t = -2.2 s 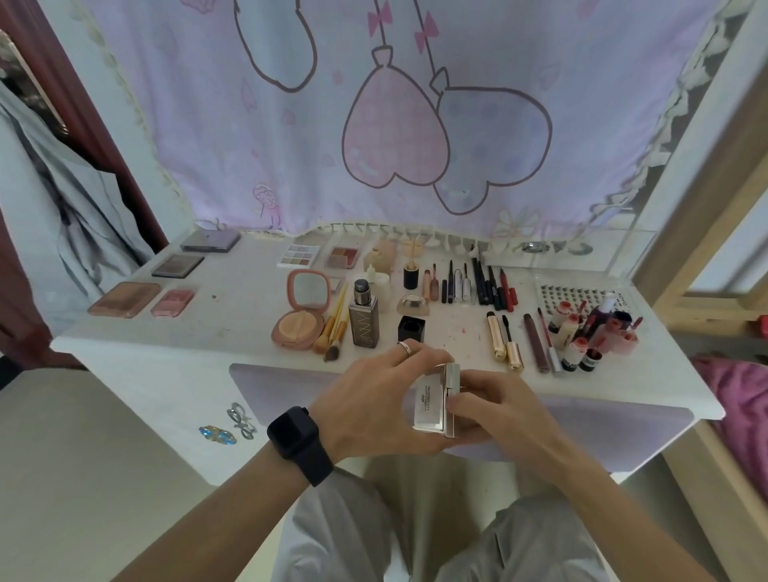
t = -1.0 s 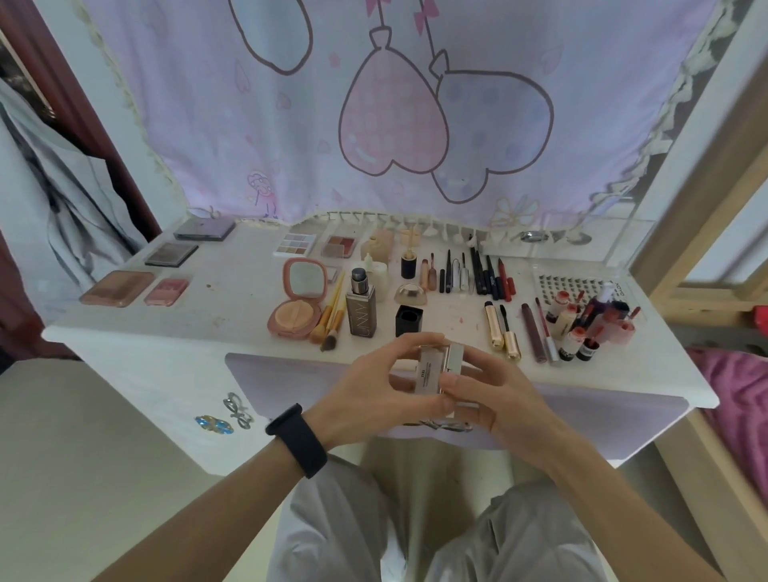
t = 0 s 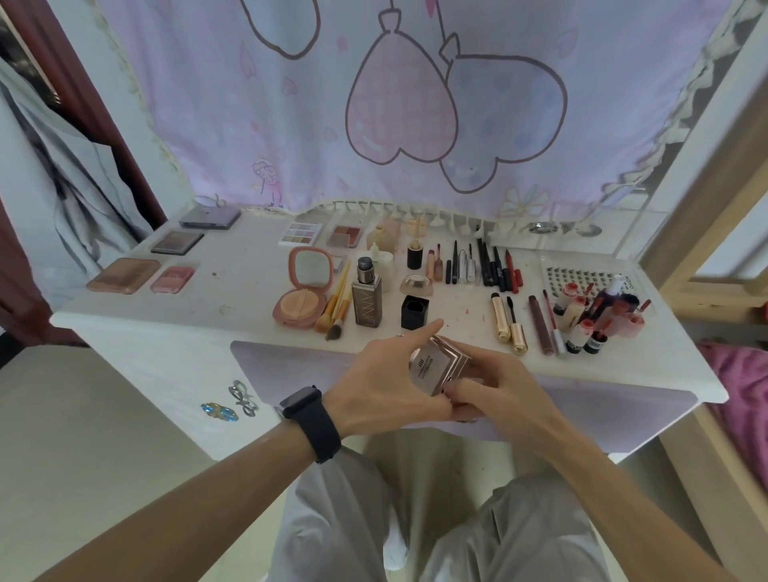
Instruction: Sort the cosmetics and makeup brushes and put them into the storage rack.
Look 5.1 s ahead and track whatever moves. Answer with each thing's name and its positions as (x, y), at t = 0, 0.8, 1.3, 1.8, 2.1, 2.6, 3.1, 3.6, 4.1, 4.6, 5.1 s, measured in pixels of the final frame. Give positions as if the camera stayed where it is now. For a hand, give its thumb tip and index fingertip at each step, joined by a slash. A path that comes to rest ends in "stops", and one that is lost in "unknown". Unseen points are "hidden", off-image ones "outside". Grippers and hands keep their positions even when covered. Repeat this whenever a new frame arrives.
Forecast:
silver mirrored powder compact: (438, 366) (438, 355) (458, 348) (468, 348) (454, 352) (443, 359) (392, 380) (210, 311) (254, 255) (265, 253) (263, 267)
left hand: (456, 402)/(443, 314) (435, 370)/(432, 313) (452, 352)/(468, 328) (430, 348)/(449, 325) (455, 359)/(446, 322) (440, 365)/(428, 327) (389, 419)/(386, 342) (237, 352)/(217, 305) (268, 286)/(256, 286) (285, 274)/(256, 276) (220, 267)/(200, 255)
right hand: (449, 384)/(420, 347) (439, 356)/(423, 353) (470, 334)/(458, 336) (490, 322)/(475, 333) (474, 326)/(461, 336) (466, 336)/(456, 350) (415, 347)/(401, 355) (314, 370)/(317, 348) (359, 371)/(358, 340) stops

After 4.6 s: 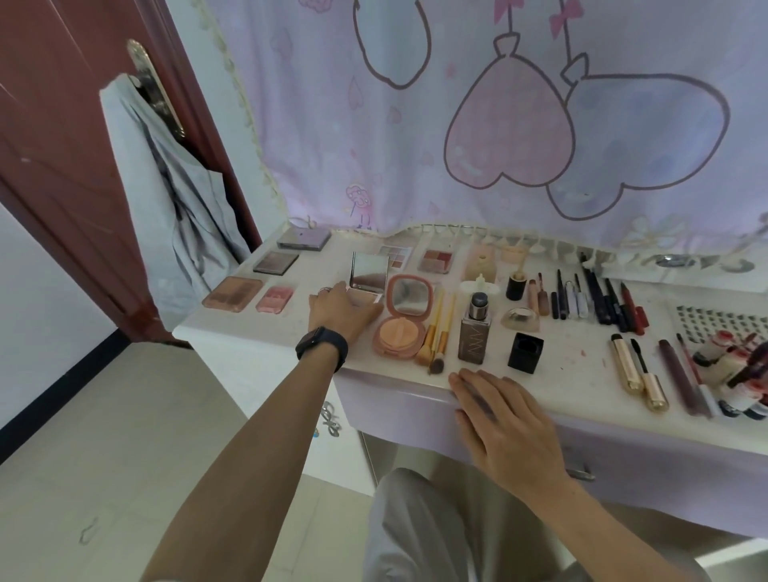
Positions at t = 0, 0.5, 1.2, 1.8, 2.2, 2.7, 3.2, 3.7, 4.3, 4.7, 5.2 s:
small pink blush palette: (275, 298) (275, 298) (296, 312) (348, 315) (499, 404) (523, 405) (534, 422) (540, 421) (531, 413) (532, 414) (525, 431)
left hand: (381, 301)/(352, 300) (322, 291)/(302, 278) (293, 317)/(292, 317) (345, 332)/(321, 316) (490, 420)/(468, 363) (516, 396)/(508, 377) (546, 447)/(536, 375) (541, 422)/(533, 378) (534, 416)/(515, 353) (541, 453)/(523, 360) (525, 426)/(515, 395)
right hand: (462, 411)/(460, 375) (462, 412)/(460, 377) (462, 410)/(462, 376) (466, 411)/(458, 383) (533, 388)/(504, 399) (541, 425)/(519, 426) (541, 418)/(522, 400) (542, 432)/(533, 384) (539, 427)/(527, 381) (527, 417)/(523, 388) (522, 452)/(522, 392)

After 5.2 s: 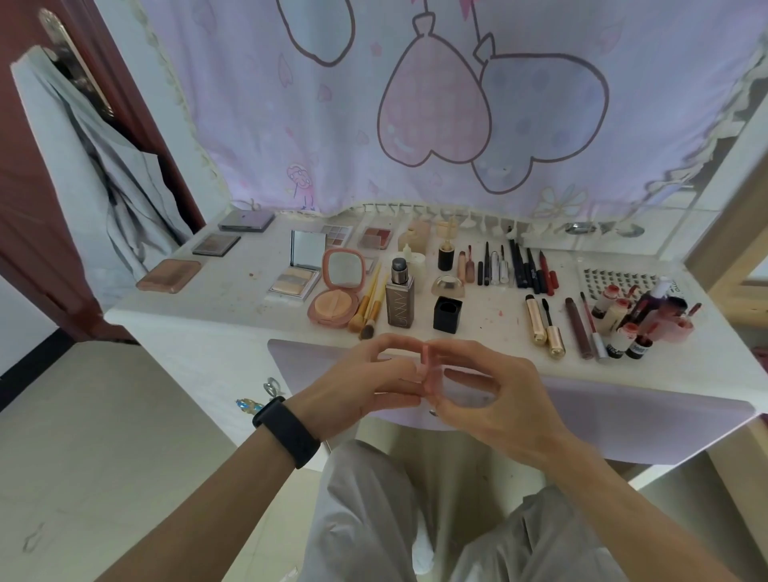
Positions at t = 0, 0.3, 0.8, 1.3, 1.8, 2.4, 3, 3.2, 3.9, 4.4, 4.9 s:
small pink blush palette: (431, 376) (427, 380) (423, 372) (423, 366) (402, 377) (297, 348) (246, 244) (265, 236) (281, 240) (293, 227) (294, 229)
left hand: (428, 369)/(428, 347) (422, 385)/(434, 356) (420, 375)/(433, 356) (398, 373)/(423, 344) (390, 393)/(407, 356) (307, 363)/(304, 334) (257, 251)/(239, 245) (275, 243)/(255, 236) (284, 241)/(278, 241) (286, 234)/(285, 225) (243, 248)/(224, 243)
right hand: (429, 395)/(428, 341) (427, 403)/(421, 350) (425, 402)/(422, 345) (449, 358)/(446, 323) (421, 371)/(416, 331) (367, 369)/(369, 351) (387, 367)/(397, 338) stops

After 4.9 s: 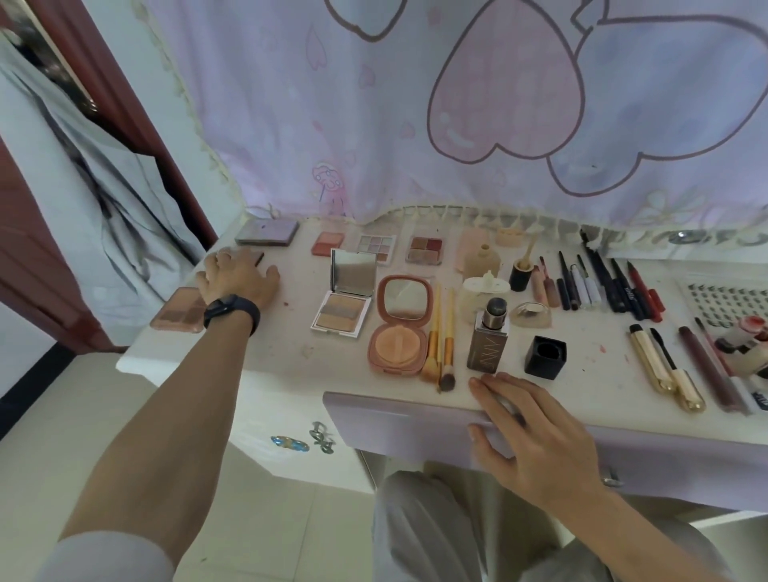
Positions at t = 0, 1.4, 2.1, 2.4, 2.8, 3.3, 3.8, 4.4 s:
dark nine-pan eyeshadow palette: (246, 257) (288, 315) (565, 426) (582, 430) (634, 452) (617, 451) (634, 443) (646, 464)
left hand: (270, 269)/(246, 263) (290, 323)/(255, 312) (574, 479)/(527, 360) (615, 482)/(564, 365) (642, 511)/(632, 402) (642, 521)/(600, 389) (670, 459)/(640, 400) (699, 444)/(593, 409)
right hand: (476, 422)/(478, 383) (479, 419)/(481, 382) (604, 412)/(575, 406) (618, 427)/(606, 415) (681, 457)/(562, 423) (638, 452)/(565, 435) (648, 438)/(593, 391) (632, 497)/(620, 390)

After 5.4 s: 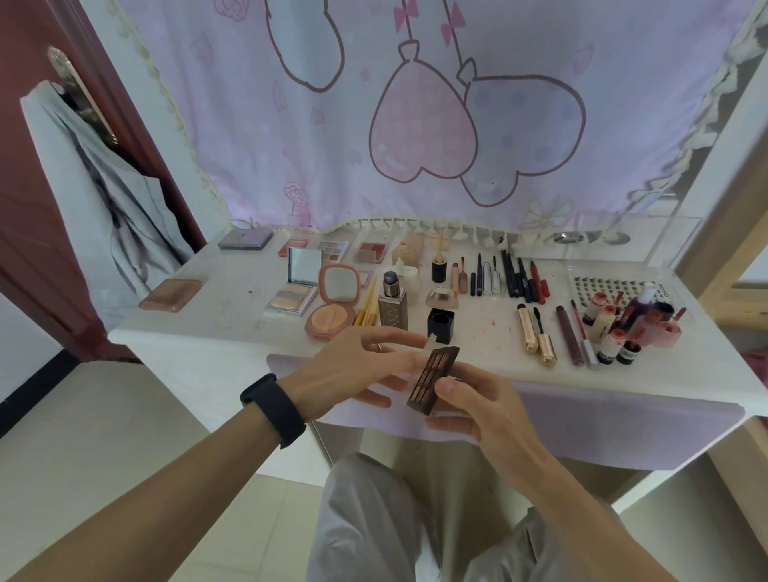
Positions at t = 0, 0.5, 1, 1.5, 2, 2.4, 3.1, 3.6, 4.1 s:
dark nine-pan eyeshadow palette: (433, 379) (381, 385) (341, 378) (277, 367) (234, 309) (242, 300) (244, 291) (259, 276) (260, 277)
left hand: (426, 355)/(432, 338) (339, 315)/(363, 342) (294, 326)/(315, 341) (251, 345)/(263, 338) (216, 284)/(217, 286) (222, 279)/(225, 275) (255, 299)/(251, 297) (267, 286)/(254, 271) (233, 284)/(223, 272)
right hand: (436, 382)/(422, 359) (387, 408)/(390, 353) (347, 407)/(358, 343) (316, 399)/(318, 359) (385, 380)/(395, 361) (385, 385)/(392, 353) stops

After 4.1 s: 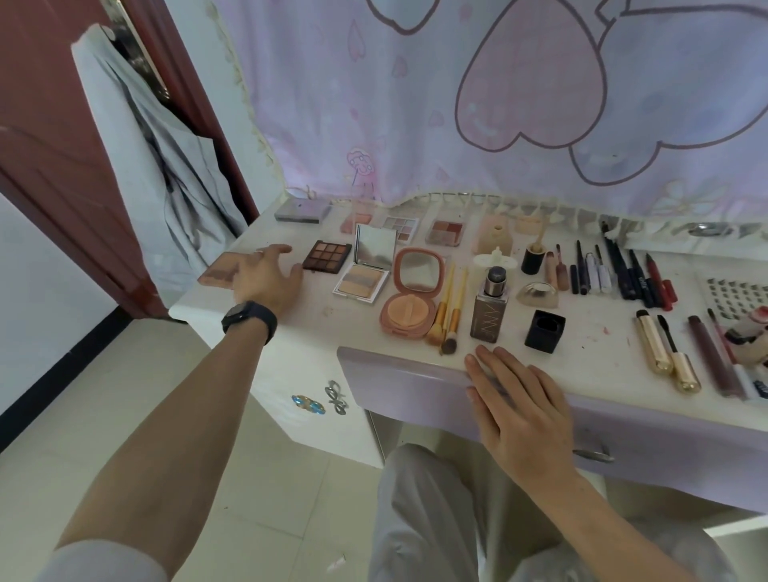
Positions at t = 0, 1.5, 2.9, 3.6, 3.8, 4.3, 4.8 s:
tan contour palette: (222, 270) (409, 341) (549, 412) (558, 431) (542, 427) (534, 414) (531, 396)
left hand: (297, 263)/(285, 249) (394, 372)/(371, 327) (558, 414)/(535, 354) (561, 428)/(534, 341) (548, 415)/(525, 378) (540, 406)/(548, 406) (530, 393)/(533, 366)
right hand: (475, 389)/(477, 358) (485, 403)/(473, 361) (557, 409)/(526, 371) (540, 428)/(524, 365) (529, 457)/(526, 358) (525, 474)/(515, 355) (541, 410)/(509, 364)

